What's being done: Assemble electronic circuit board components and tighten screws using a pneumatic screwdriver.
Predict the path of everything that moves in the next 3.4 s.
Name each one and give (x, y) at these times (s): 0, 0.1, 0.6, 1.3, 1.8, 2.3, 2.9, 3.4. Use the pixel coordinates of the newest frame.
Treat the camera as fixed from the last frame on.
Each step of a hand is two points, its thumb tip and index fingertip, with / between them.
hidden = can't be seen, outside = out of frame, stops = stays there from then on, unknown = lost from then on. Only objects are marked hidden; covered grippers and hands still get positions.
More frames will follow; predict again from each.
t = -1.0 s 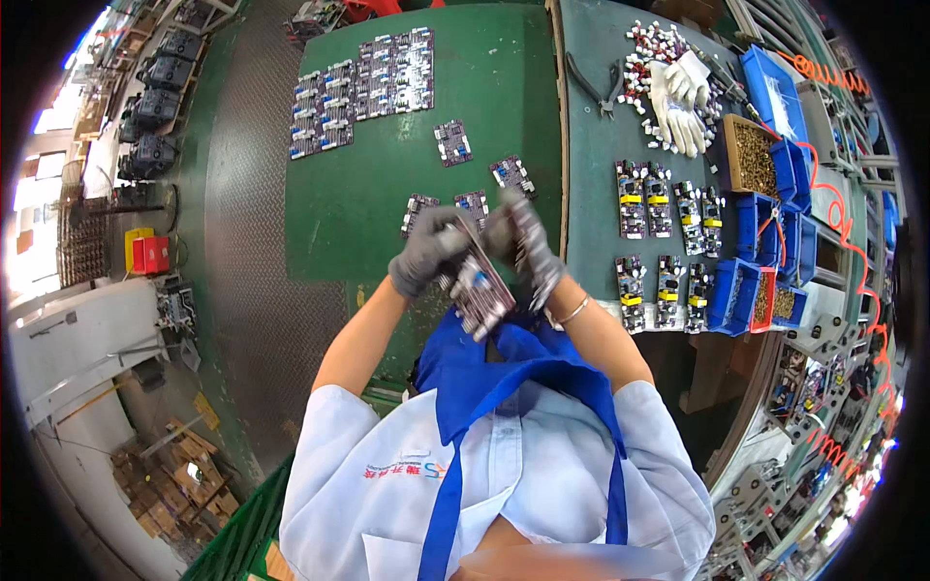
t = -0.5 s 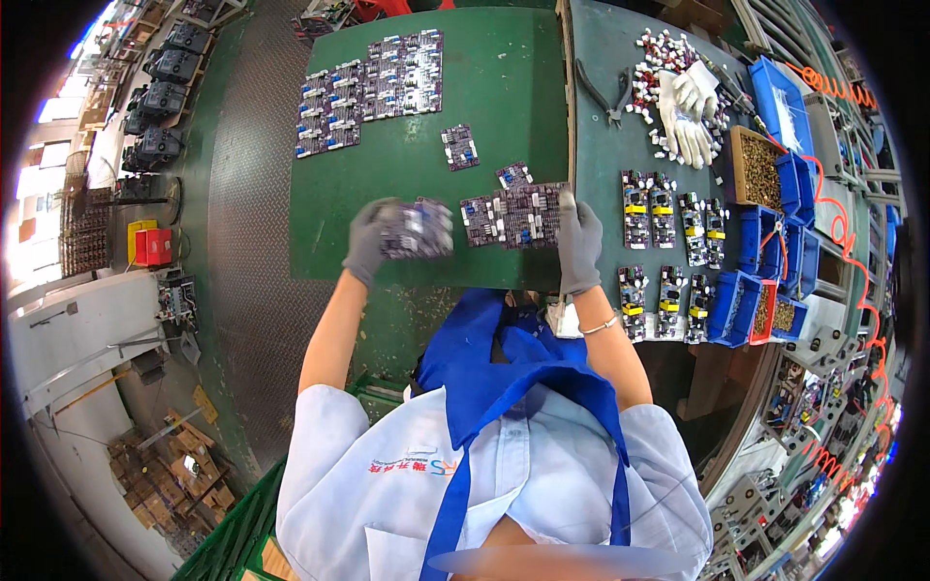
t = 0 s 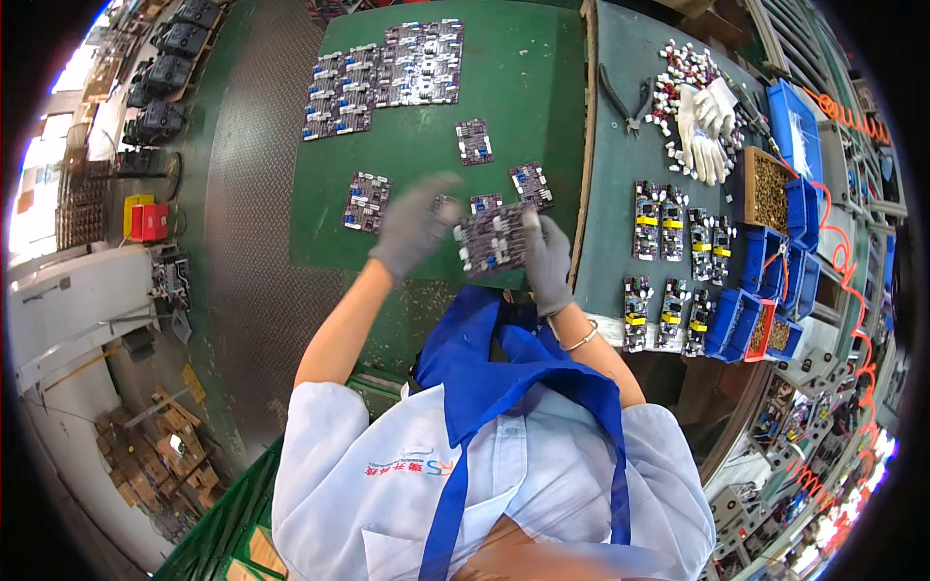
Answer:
purple double circuit board panel: (366, 202) (366, 202) (366, 202) (366, 202) (366, 202) (366, 202) (371, 205) (548, 312)
purple circuit board: (494, 240) (484, 267) (504, 308) (516, 280) (529, 246) (529, 246) (529, 246) hidden
small purple circuit board: hidden hidden hidden (474, 279) (484, 253) (484, 253) (484, 253) hidden
small purple circuit board: (485, 209) (485, 209) (485, 209) (485, 209) (490, 187) stops
left hand: (450, 205)/(439, 189) (485, 233)/(473, 233) (501, 269)/(488, 285) (468, 225)/(472, 249) (498, 214)/(485, 220) (410, 186)/(379, 178) (393, 217)/(357, 204) (557, 273)/(557, 267)
right hand: (530, 215)/(527, 233) (517, 229)/(516, 242) (504, 249)/(509, 277) (533, 223)/(520, 249) (521, 213)/(531, 214) (487, 271)/(484, 245) (460, 243)/(471, 209) (565, 251)/(566, 263)

